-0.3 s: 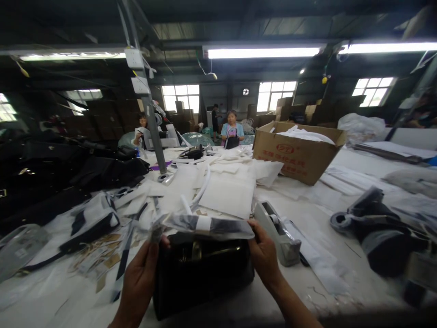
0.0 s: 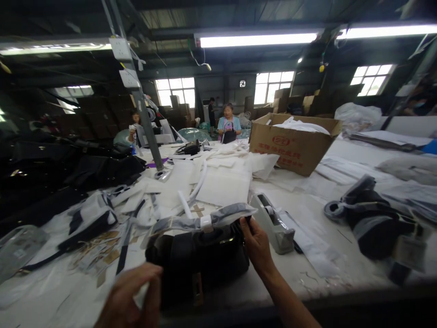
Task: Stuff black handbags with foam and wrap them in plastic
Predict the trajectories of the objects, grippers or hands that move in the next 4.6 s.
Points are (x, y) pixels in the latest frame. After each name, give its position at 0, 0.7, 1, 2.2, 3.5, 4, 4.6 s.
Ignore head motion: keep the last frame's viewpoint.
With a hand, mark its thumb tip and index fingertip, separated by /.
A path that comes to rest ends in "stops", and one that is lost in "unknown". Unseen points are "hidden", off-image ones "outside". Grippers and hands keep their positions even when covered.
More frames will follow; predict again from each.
black handbag with gold clasp: (199, 262) (200, 264) (204, 265) (207, 259) (208, 255) (208, 246) (211, 250)
right hand: (241, 217)/(235, 220) (245, 224)/(237, 218) (247, 224)/(238, 220) (246, 227)/(242, 216) (248, 228)/(245, 217) (250, 229)/(245, 218) (252, 228)/(245, 217)

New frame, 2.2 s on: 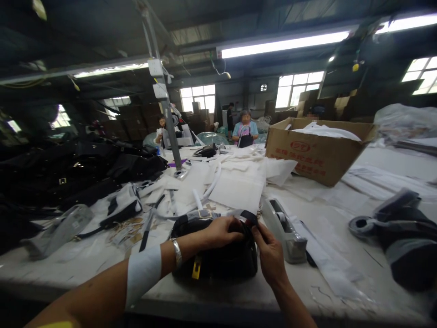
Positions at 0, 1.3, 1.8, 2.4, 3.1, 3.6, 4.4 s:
black handbag with gold clasp: (214, 253) (216, 251) (216, 242) (218, 246) (220, 252) (216, 245) (207, 260)
left hand: (243, 237)/(245, 232) (240, 240)/(242, 242) unknown
right hand: (252, 227)/(250, 217) (254, 228)/(252, 218) (256, 230)/(253, 219) (258, 228)/(252, 218) (260, 228)/(254, 219) (252, 260)/(256, 231) (239, 240)/(240, 225)

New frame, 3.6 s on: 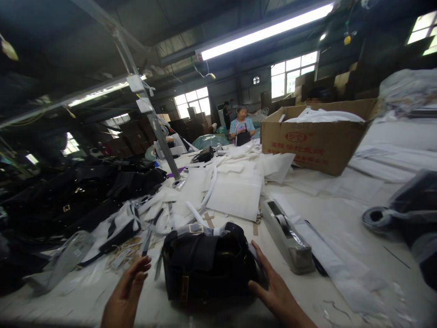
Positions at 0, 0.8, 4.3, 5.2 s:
black handbag with gold clasp: (208, 264) (200, 283) (205, 280) (205, 280)
white foam wrapping sheet: (236, 194) (236, 194) (224, 186) (218, 232)
right hand: (248, 279)/(252, 242) (231, 257)/(233, 238) (219, 203)/(219, 202) (225, 263)/(210, 246)

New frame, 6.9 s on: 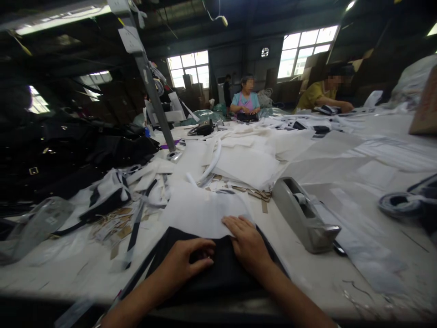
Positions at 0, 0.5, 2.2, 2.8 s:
white foam wrapping sheet: (203, 211) (226, 212) (207, 251) (199, 256)
left hand: (210, 263)/(216, 246) (202, 293)/(215, 269) (239, 326)/(246, 305) (196, 276)/(207, 250)
right hand: (235, 236)/(221, 220) (235, 238)/(217, 220) (214, 272)/(202, 248) (217, 256)/(209, 236)

